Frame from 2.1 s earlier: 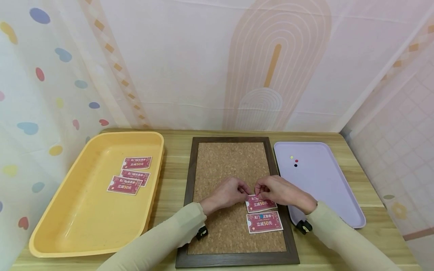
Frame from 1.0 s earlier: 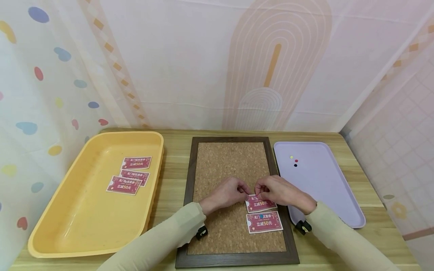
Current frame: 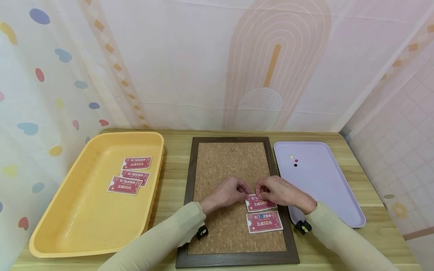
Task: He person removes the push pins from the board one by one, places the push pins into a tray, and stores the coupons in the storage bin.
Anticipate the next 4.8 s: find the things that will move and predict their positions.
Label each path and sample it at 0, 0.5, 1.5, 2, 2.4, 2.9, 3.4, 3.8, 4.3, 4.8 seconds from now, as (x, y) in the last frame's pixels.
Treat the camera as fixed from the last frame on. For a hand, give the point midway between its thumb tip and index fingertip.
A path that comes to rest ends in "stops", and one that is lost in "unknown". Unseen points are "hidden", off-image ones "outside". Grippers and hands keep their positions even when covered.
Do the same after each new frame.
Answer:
red coupon: (260, 202) (260, 201) (252, 196) (243, 189) (229, 180) (207, 172) (183, 171) (161, 172) (145, 171) (137, 173)
pink push pin: (258, 195) (260, 193) (261, 181) (265, 175) (271, 172) (279, 168) (283, 164) (287, 163) (289, 162) (291, 163)
left hand: (238, 194) (238, 195) (232, 185) (223, 179) (208, 171) (186, 164) (163, 164) (143, 165) (125, 165) (117, 167)
right hand: (249, 195) (250, 192) (252, 180) (255, 175) (261, 172) (268, 167) (273, 164) (277, 163) (279, 163) (282, 164)

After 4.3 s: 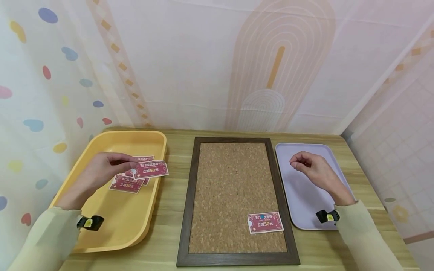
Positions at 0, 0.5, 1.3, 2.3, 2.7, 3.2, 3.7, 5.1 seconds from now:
red coupon: (151, 169) (142, 172) (135, 179) (136, 186) stops
pink push pin: (291, 163) (293, 164) (297, 171) (295, 175) stops
left hand: (128, 163) (120, 165) (114, 172) (117, 177) (116, 167) (130, 155) (161, 156) (234, 204)
right hand: (281, 164) (283, 165) (286, 170) (284, 174) (285, 170) (282, 169) (279, 173) (259, 203)

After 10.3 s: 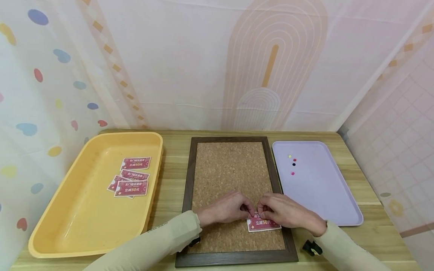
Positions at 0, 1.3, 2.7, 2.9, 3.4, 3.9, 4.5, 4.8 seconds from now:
red coupon: (263, 221) (249, 198) (165, 174) (155, 175) (140, 177) (130, 180) (130, 185) (129, 188)
blue push pin: (260, 214) (267, 187) (280, 173) (283, 172) (290, 170) (295, 166) (296, 171) (297, 173)
left hand: (241, 216) (228, 191) (146, 168) (135, 168) (119, 170) (111, 173) (112, 178) (112, 180)
right hand: (251, 213) (258, 188) (271, 173) (274, 172) (282, 170) (285, 166) (287, 170) (288, 172)

